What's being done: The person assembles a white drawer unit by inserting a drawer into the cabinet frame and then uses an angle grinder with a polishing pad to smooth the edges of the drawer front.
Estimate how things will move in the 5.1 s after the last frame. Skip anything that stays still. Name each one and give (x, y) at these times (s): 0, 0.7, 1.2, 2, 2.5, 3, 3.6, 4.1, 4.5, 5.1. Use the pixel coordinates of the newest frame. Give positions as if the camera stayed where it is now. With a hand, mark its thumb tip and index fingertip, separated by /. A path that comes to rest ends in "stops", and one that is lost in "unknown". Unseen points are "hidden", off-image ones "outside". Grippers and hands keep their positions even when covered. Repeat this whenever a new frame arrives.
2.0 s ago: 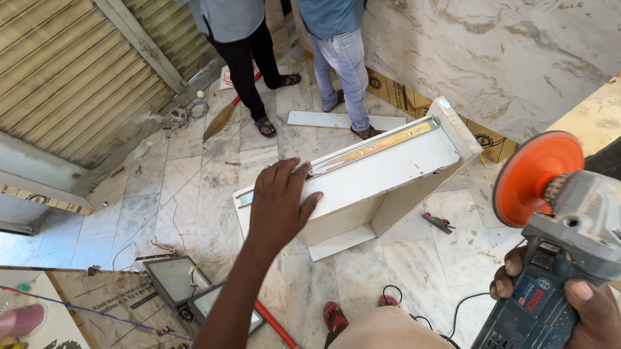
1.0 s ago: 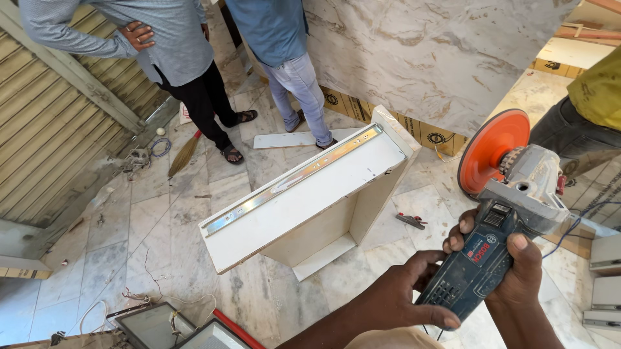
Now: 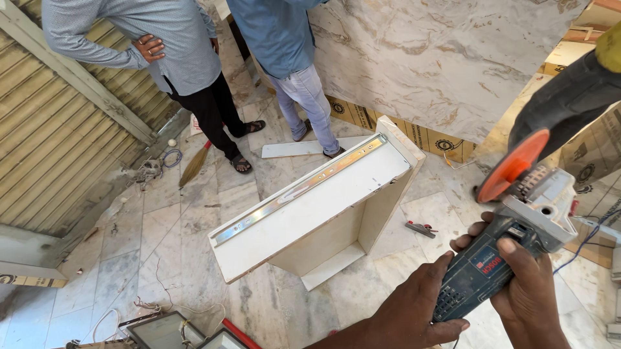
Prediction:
white wooden drawer with metal slide: (320, 207) (320, 207) (322, 207) (311, 213) (300, 216) (298, 201) (289, 205) (288, 204) (283, 204) (271, 203)
angle grinder with orange sanding pad: (514, 228) (482, 277) (443, 272) (401, 273) (416, 250) (347, 296) (336, 307) (342, 306) (359, 300) (405, 317)
left hand: (467, 329)/(440, 259) (419, 344)/(420, 296) (254, 276)/(236, 262) (242, 272)/(232, 263) (245, 288)/(207, 244) (246, 286)/(203, 223) (245, 283)/(207, 226) (245, 284)/(208, 225) (239, 282)/(207, 223) (221, 288)/(225, 281)
right hand: (501, 240)/(489, 217) (475, 281)/(470, 262) (433, 279)/(431, 259) (388, 294)/(387, 267) (402, 286)/(403, 251) (325, 336)/(358, 308) (311, 346)/(355, 318) (317, 343)/(359, 317) (334, 334)/(370, 311) outside/(397, 324)

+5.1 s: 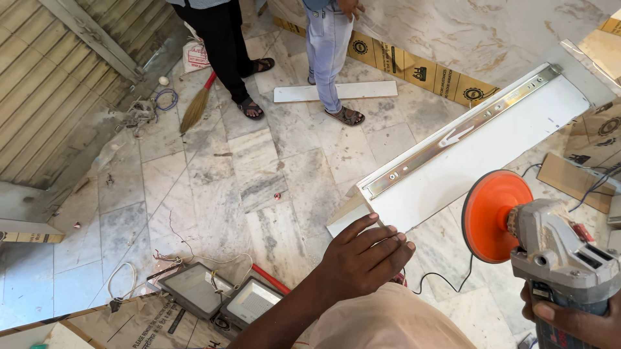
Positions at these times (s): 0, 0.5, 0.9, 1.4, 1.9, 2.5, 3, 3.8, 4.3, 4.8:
white wooden drawer with metal slide: (475, 148) (474, 152) (473, 152) (473, 154) (476, 154) (485, 155) (490, 164) (497, 158) (492, 151) (493, 144)
angle grinder with orange sanding pad: (561, 271) (543, 283) (525, 297) (513, 297) (502, 291) (520, 298) (591, 291) outside (618, 240) outside
left hand: (405, 251)/(412, 243) (361, 211)/(341, 181) (361, 193)/(360, 181) (362, 218)/(362, 211) (370, 221)/(373, 214) (379, 227)/(379, 232) (362, 206)/(359, 199) (481, 207)/(463, 176) (561, 149)/(554, 132) (563, 137)/(557, 120)
right hand: (529, 304)/(538, 277) (515, 315)/(524, 275) (498, 329)/(509, 286) (485, 329)/(498, 292) (482, 330)/(490, 293) (501, 334)/(505, 298) (582, 328)/(568, 288) outside (609, 270)/(608, 245) outside

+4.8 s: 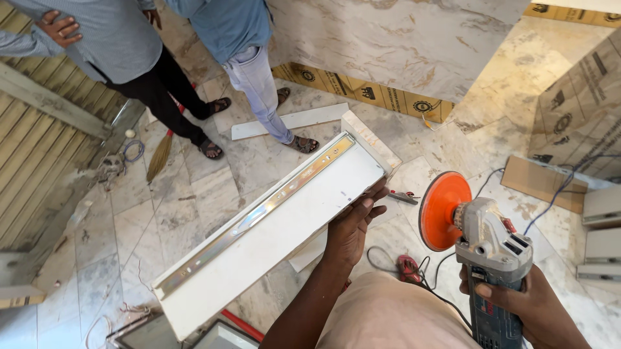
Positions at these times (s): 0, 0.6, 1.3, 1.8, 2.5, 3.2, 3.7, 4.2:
white wooden drawer with metal slide: (277, 228) (286, 222) (328, 207) (290, 227) (268, 215) stops
angle grinder with orange sanding pad: (487, 257) (478, 187) (472, 197) (487, 200) (489, 219) (441, 262) (431, 272) (408, 263)
left hand: (370, 202)/(372, 181) (384, 208)/(376, 198) (416, 190)/(405, 177) (369, 113)/(347, 110) (433, 232)/(416, 218) (456, 333)/(432, 296) (429, 295)/(412, 279) (384, 264)/(376, 258)
right hand: (477, 288)/(478, 259) (502, 208)/(483, 184) (511, 215)/(487, 192) (533, 212)/(501, 188) (527, 226)/(495, 207) (433, 289)/(455, 279) (428, 273)/(437, 270) (405, 263)/(408, 260)

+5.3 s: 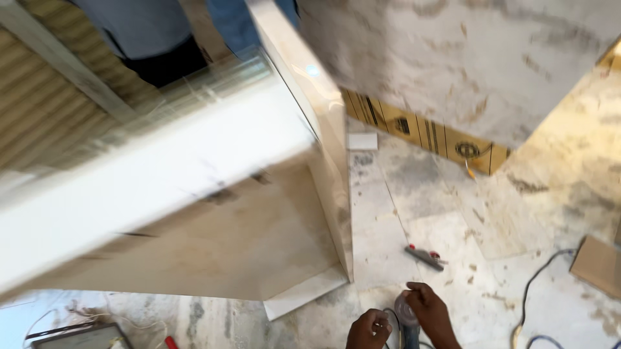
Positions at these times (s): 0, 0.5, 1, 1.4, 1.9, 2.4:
white wooden drawer with metal slide: (184, 189) (184, 189) (152, 233) (135, 193) outside outside
left hand: (389, 326)/(385, 316) (249, 336)/(218, 263) (162, 230)/(142, 126) (133, 178)/(116, 75) outside (81, 262)/(87, 237)
right hand: (408, 293)/(407, 287) (309, 193)/(356, 113) (312, 116)/(343, 112) (258, 71)/(293, 68) outside outside

